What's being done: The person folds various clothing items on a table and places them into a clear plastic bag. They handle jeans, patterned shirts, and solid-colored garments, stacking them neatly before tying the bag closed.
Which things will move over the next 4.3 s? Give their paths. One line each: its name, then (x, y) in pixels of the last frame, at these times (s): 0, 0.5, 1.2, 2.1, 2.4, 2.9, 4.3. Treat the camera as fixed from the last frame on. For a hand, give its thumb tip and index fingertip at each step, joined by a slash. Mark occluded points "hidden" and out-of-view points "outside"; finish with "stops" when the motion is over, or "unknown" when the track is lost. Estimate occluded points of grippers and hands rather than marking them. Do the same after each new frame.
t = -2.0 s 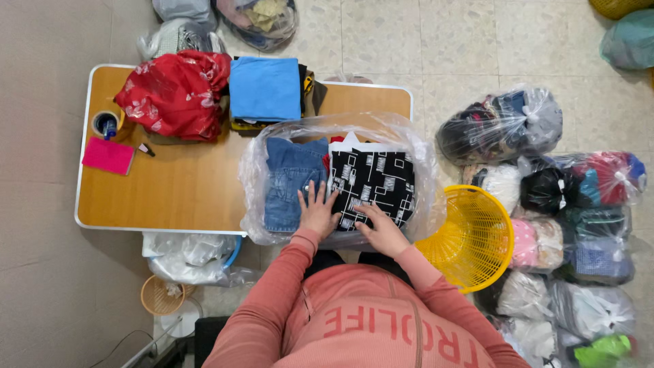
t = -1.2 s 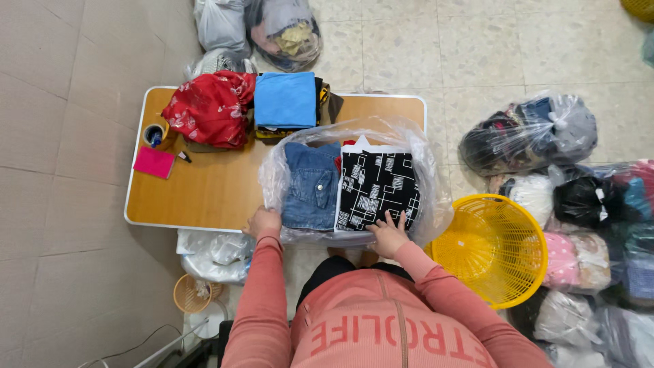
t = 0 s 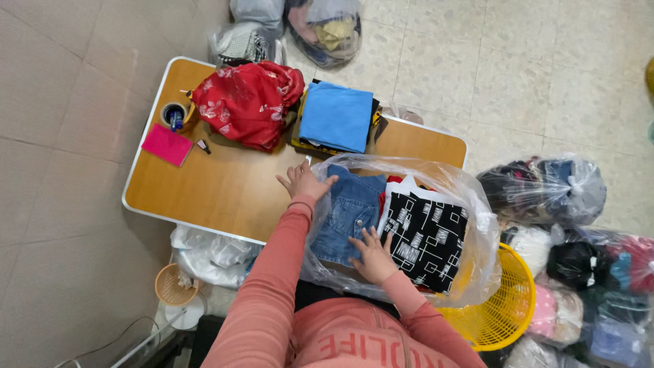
left hand: (336, 181)/(305, 162) (310, 152)/(307, 152) (318, 155)/(314, 154) (325, 205)/(287, 167) (316, 213)/(292, 191) (305, 211)/(309, 214) (410, 267)/(428, 224)
right hand: (352, 262)/(352, 239) (321, 194)/(331, 162) (322, 192)/(347, 164) (377, 201)/(387, 186) (385, 226)/(393, 209) (456, 267)/(468, 239) (485, 285)/(492, 254)

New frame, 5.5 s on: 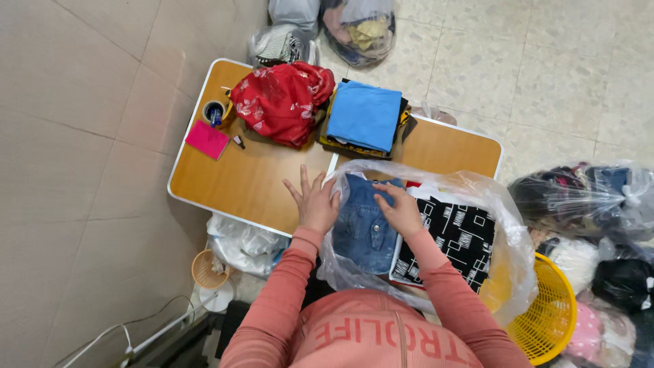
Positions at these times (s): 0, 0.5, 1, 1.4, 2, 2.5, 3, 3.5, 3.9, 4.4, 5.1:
folded light blue and black garments: (365, 116) (365, 116) (365, 116) (365, 114) (361, 110) (362, 114) (360, 110) (360, 93) (381, 119) (398, 204) (375, 215)
left hand: (337, 195)/(333, 181) (310, 154)/(302, 144) (338, 132)/(340, 117) (351, 135)/(360, 107) (363, 131)/(367, 104) (373, 124)/(366, 109) (372, 122)/(368, 98) (359, 111)/(347, 98) (359, 121)/(361, 108) (368, 216)/(404, 218) (341, 240)/(357, 226)
right hand: (375, 198)/(375, 187) (348, 174)/(352, 163) (385, 130)/(391, 126) (372, 134)/(388, 140) (379, 120)/(385, 124) (386, 143)/(389, 147) (388, 135)/(394, 139) (367, 108)/(367, 105) (445, 124)/(396, 130) (436, 220)/(425, 214) (389, 248)/(388, 244)

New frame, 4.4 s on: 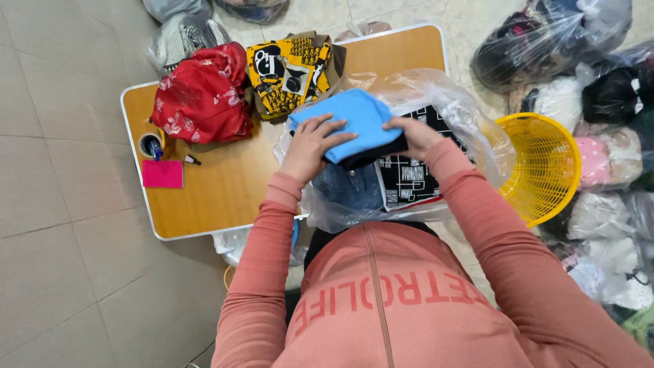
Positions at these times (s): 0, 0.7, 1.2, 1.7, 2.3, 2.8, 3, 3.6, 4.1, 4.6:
folded light blue and black garments: (348, 128) (343, 151) (338, 151) (340, 152) (346, 163) (337, 158) (334, 157) (341, 160) (335, 153) (337, 152)
left hand: (321, 154)/(351, 137) (321, 189)/(328, 169) (331, 180)/(333, 176) (334, 185)/(338, 182) (343, 202)/(347, 191) (320, 172)/(307, 142) (321, 167)/(317, 156) (325, 167)/(311, 159) (345, 189)/(342, 166) (343, 194)/(340, 177)
right hand: (385, 122)/(376, 123) (369, 173)/(368, 170) (369, 173)/(366, 175) (366, 161)/(379, 144) (344, 135)/(332, 122) (350, 165)/(348, 154) (356, 171)/(348, 147) (369, 177)/(363, 164) (377, 194)/(364, 173) (371, 187)/(363, 174)

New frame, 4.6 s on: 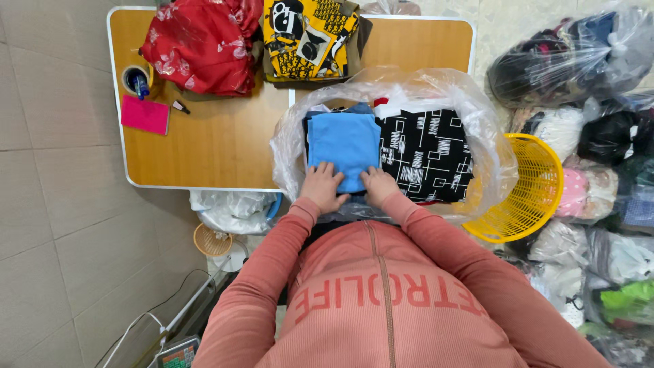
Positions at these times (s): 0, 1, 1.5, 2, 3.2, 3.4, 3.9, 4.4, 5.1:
yellow and black patterned garment: (308, 40) (308, 40) (308, 40) (308, 40) (297, 32) (297, 34) (301, 19) (270, 47) (310, 95)
left hand: (341, 196)/(342, 178) (350, 176)/(370, 147) (360, 187)/(381, 164) (370, 187)/(369, 164) (270, 114)/(263, 105) (258, 103)/(252, 92) (269, 88)/(269, 80) (258, 39)/(270, 44) (306, 124)/(306, 113)
right hand: (370, 194)/(364, 179) (376, 172)/(392, 121) (391, 201)/(384, 148) (395, 206)/(396, 143) (293, 82)/(284, 37) (293, 87)/(286, 37) (318, 48)/(306, 33) (307, 56)/(281, 42) (359, 108)/(336, 104)

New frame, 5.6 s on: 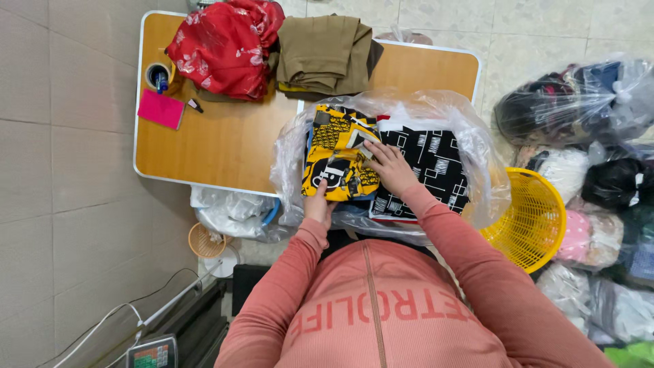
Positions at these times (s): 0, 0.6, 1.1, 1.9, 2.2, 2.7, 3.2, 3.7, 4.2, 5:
folded khaki garment: (323, 54) (323, 54) (323, 54) (323, 54) (323, 54) (323, 54) (323, 54) (323, 54) (326, 52) (335, 48)
left hand: (323, 183)/(323, 180) (329, 195)/(305, 186) (291, 169)/(263, 151) (290, 163)/(260, 143) (365, 184)/(373, 169) (355, 196)/(363, 186) (335, 137)/(341, 107) (295, 141)/(302, 126) (284, 61)/(269, 54) (307, 49)/(291, 40)
right hand: (380, 171)/(364, 163) (370, 187)/(358, 172) (346, 186)/(342, 152) (365, 160)/(368, 130) (391, 204)/(406, 149) (388, 206)/(401, 148) (377, 150)/(393, 122) (322, 78)/(325, 66) (320, 76)/(330, 58) (317, 52)/(335, 40)

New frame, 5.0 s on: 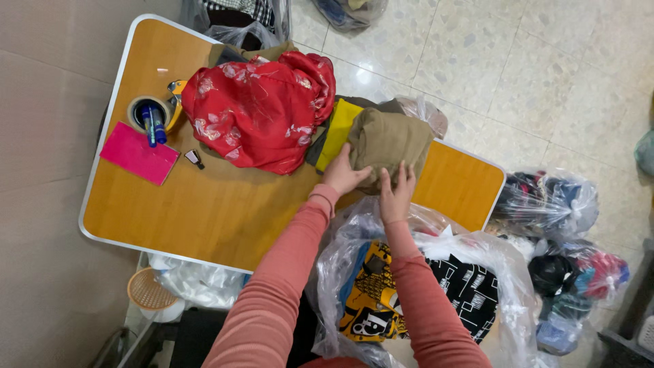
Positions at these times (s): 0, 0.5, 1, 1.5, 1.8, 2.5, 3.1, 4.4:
large clear plastic bag: (427, 286) (427, 286) (411, 305) outside outside outside outside (464, 366)
folded khaki garment: (388, 148) (410, 166) (491, 247) (426, 340) (417, 336) (392, 326) (398, 335) (405, 349)
left hand: (372, 168)/(350, 142) (417, 237)/(421, 191) (338, 257)/(349, 256) (385, 319)/(380, 296) (399, 352)/(396, 329) (389, 344)/(387, 321) (405, 354)/(411, 325) (404, 350)/(418, 323)
right hand: (381, 172)/(402, 160) (414, 178)/(423, 164) (525, 293)/(534, 259) outside/(426, 363) outside/(406, 359) outside/(370, 348) (420, 356)/(419, 343) (493, 264)/(497, 264)

